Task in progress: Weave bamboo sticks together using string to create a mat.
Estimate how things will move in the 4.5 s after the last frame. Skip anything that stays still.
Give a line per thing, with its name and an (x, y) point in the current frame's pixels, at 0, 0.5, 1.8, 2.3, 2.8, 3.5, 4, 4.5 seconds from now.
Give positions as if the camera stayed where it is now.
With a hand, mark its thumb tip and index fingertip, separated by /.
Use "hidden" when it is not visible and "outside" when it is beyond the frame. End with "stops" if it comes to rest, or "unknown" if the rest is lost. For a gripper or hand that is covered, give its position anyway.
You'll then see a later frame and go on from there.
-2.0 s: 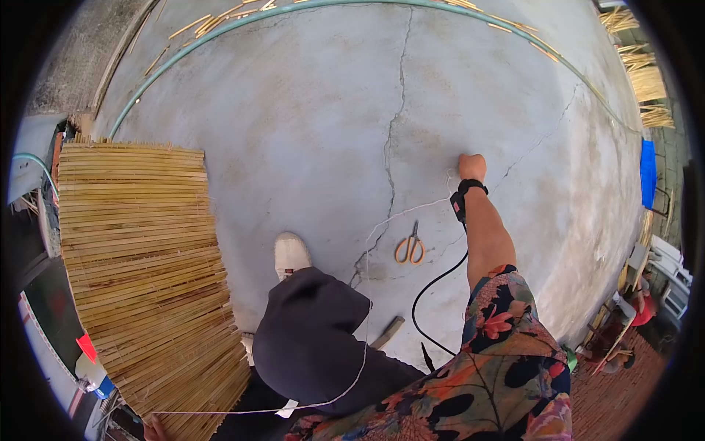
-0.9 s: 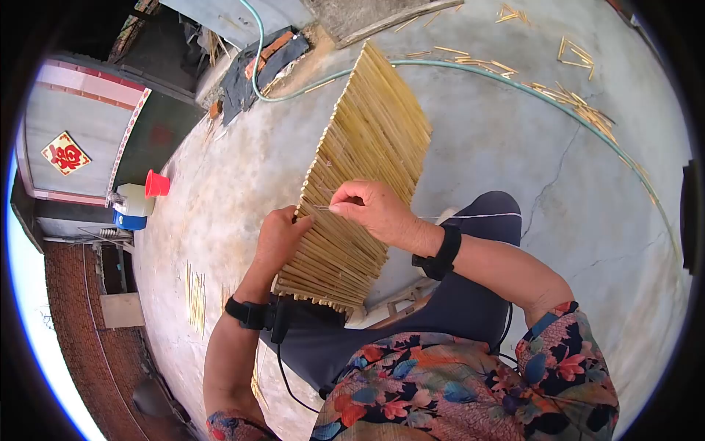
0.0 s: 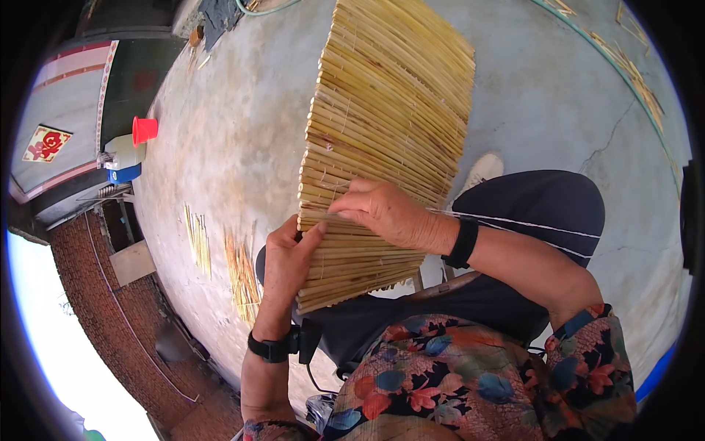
woven bamboo stick mat: (383, 149) (381, 143) (388, 140) (404, 177) (410, 190) (387, 134) (410, 125) (413, 133)
white string: (507, 223) (503, 215) (526, 238) (527, 239) (524, 235) (520, 231) (557, 229) (502, 229)
long metal needle: (325, 215) (324, 220) (402, 230) (427, 233) (413, 233) (392, 233) (388, 231) (381, 237)
left hand: (323, 222)/(322, 220) (325, 228)/(321, 222) (391, 250)/(371, 241) (403, 266)/(383, 245) (406, 276)/(386, 247) (388, 246)/(371, 249) (382, 246)/(371, 247) (386, 247)/(373, 244)
right hand: (341, 214)/(337, 209) (347, 220)/(340, 216) (424, 238)/(419, 232) (442, 245)/(431, 239) (438, 237)/(428, 232) (412, 228)/(415, 226) (412, 234)/(414, 228) (416, 238)/(395, 233)

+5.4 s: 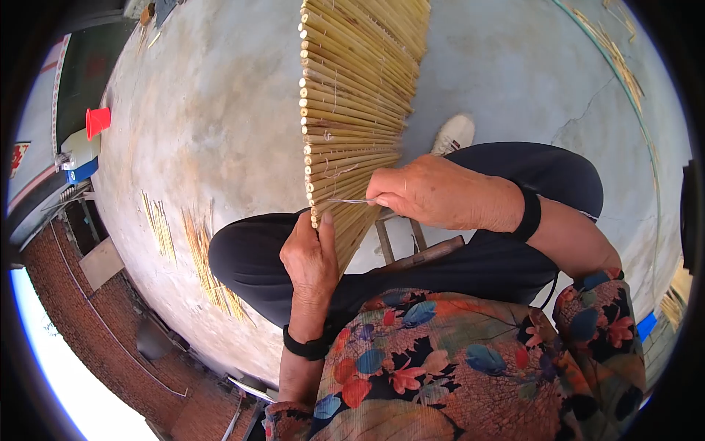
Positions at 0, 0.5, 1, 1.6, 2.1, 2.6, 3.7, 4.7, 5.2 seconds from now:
woven bamboo stick mat: (358, 105) (352, 113) (351, 113) (351, 112) (351, 109) (351, 107) (352, 105) (362, 130) (356, 141)
long metal needle: (352, 201) (340, 197) (339, 197) (339, 197) (339, 196) (340, 196) (340, 195) hidden hidden
left hand: (327, 213)/(322, 215) (322, 209)/(319, 212) (320, 210)/(317, 209) (319, 210)/(315, 211) (321, 212)/(317, 212) (320, 209)/(317, 211) (323, 211)/(318, 214) (361, 234)/(337, 211) (362, 238)/(336, 213)
right hand: (386, 202)/(383, 194) (371, 210)/(373, 205) (375, 211)/(370, 204) (374, 209)/(367, 202) (374, 207)/(368, 200) (373, 207)/(360, 196) (375, 208)/(362, 196) (399, 203)/(389, 200) (398, 199)/(386, 191)

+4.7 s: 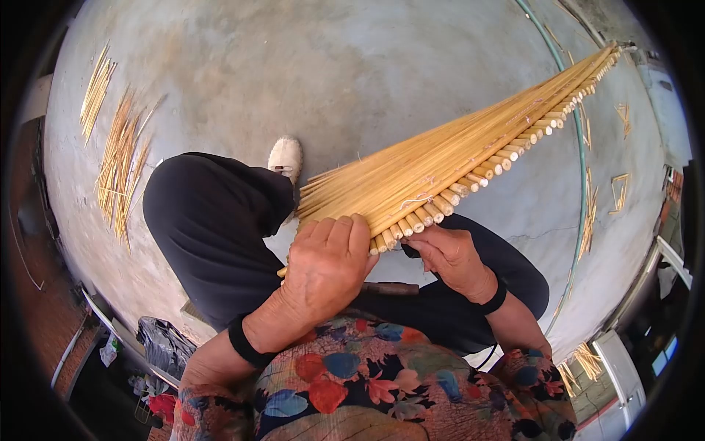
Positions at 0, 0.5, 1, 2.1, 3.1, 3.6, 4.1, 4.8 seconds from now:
woven bamboo stick mat: (441, 165) (428, 170) (429, 160) (431, 160) (420, 167) (426, 160) (435, 174) (443, 158)
left hand: (362, 254)/(361, 222) (361, 258)/(358, 222) (354, 252)/(354, 212) (357, 251)/(346, 223) (353, 260)/(343, 225) (351, 257)/(348, 218) (353, 248)/(375, 203) (358, 220)/(350, 170)
right hand: (414, 245)/(404, 236) (416, 242)/(411, 228) (410, 232)/(406, 223) (406, 231)/(399, 222) (401, 232)/(396, 223) (406, 230)/(399, 211) (431, 250)/(429, 222) (404, 216)/(397, 204)

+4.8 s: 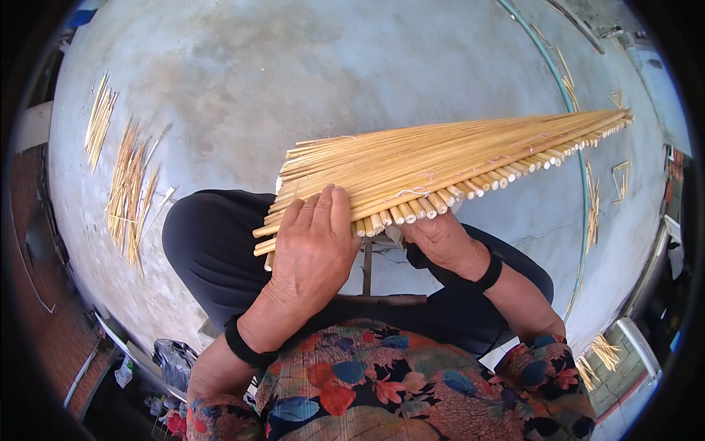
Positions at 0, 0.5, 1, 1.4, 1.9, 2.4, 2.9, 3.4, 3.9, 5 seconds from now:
woven bamboo stick mat: (424, 168) (415, 146) (406, 148) (405, 150) (418, 141) (440, 135) (443, 141) (454, 138) (460, 134) (491, 118)
white string: hidden hidden hidden hidden (413, 258) (420, 277) (404, 276) (403, 276) (395, 262) (395, 268)
left hand: (352, 231)/(339, 187) (346, 223)/(333, 190) (344, 220)/(330, 188) (345, 218)/(331, 194) (348, 201)/(337, 180) (351, 202)/(337, 187) (346, 209)/(339, 187) (345, 198)/(336, 183) (349, 196)/(337, 183) (346, 174)/(328, 165)
right hand: (396, 225)/(388, 214) (387, 211)/(383, 210) (385, 210)/(374, 207) (371, 203)/(361, 205) (378, 184)/(369, 187) (378, 189)/(372, 196) (372, 190)/(365, 200) (371, 183)/(362, 183) (373, 180)/(368, 183) (376, 172)/(364, 176)

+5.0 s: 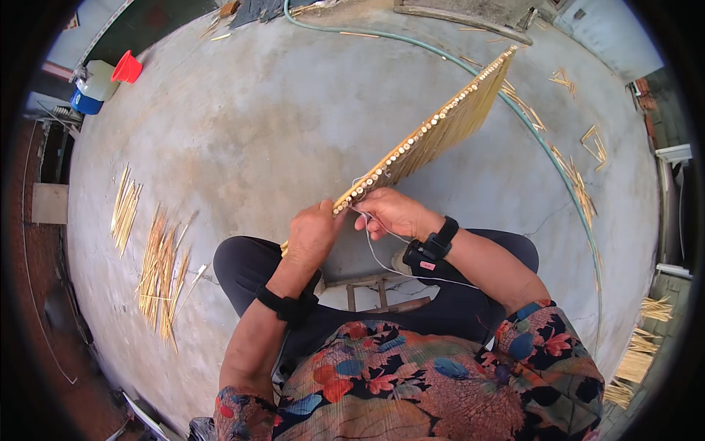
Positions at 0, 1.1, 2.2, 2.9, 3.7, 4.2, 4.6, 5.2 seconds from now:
woven bamboo stick mat: (424, 143) (322, 239) (268, 233) (277, 240) (263, 235) (266, 223) (265, 220) (263, 232)
white string: (391, 269) (375, 321) (373, 328) (287, 364) (325, 264) (334, 276) (315, 287) (276, 301)
long metal needle: (357, 211) hidden hidden (211, 263) (299, 235) (301, 238) stops
left hand: (341, 212)/(328, 208) (286, 271)/(285, 251) (276, 275)/(273, 252) (274, 275)/(271, 253) (275, 274)/(268, 257) (310, 281)/(317, 260) (314, 297)/(317, 299) (250, 313)/(250, 313)
right hand: (359, 203)/(352, 209) (361, 289)/(365, 276) (289, 252)/(294, 242) (182, 244)/(191, 240) (302, 247)/(306, 234) (302, 243)/(307, 233) (304, 241)/(308, 232) (304, 242)/(309, 239)

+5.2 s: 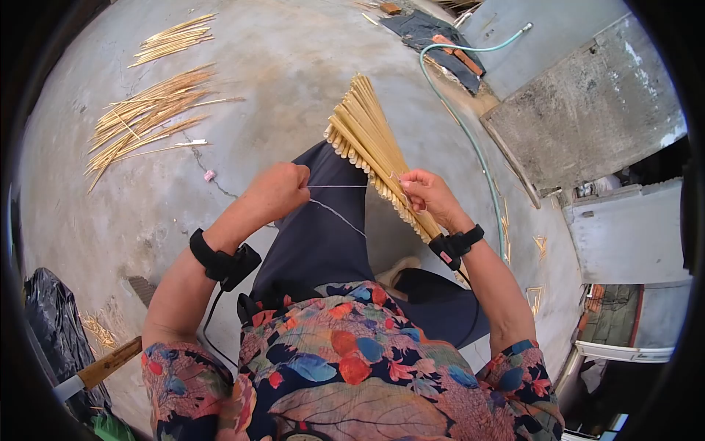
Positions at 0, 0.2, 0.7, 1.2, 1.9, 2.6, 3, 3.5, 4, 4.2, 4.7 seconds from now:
woven bamboo stick mat: (374, 149) (372, 149) (383, 145) (384, 146) (390, 148) (400, 159) (397, 161) (384, 159) (381, 161) (383, 158) (391, 158)
white string: (331, 204) (327, 195) (343, 219) (343, 220) (347, 219) (481, 167) (407, 164) (396, 173) (414, 169) (456, 123) (457, 123)
long metal needle: (398, 180) (401, 183) (400, 178) (390, 167) (392, 170) (413, 162) (425, 157) (397, 170) (416, 160) (497, 98) (496, 90)
left hand: (301, 192)/(297, 193) (298, 175)/(292, 169) (369, 177)/(385, 164) (367, 179)/(383, 162) (371, 176)/(383, 163) (370, 175)/(384, 165) (370, 177)/(384, 165) (370, 176)/(376, 167) (373, 177)/(375, 168) (372, 176)/(374, 169) (374, 179)/(387, 170)
right hand: (402, 180)/(401, 183) (405, 179)/(405, 183) (407, 175)/(404, 180) (394, 175)/(389, 168) (396, 176)/(397, 173) (572, 146)/(575, 147) (435, 161)/(433, 152) (401, 171)/(403, 171) (428, 147)/(433, 157) (510, 88)/(506, 94) (509, 80)/(504, 85)

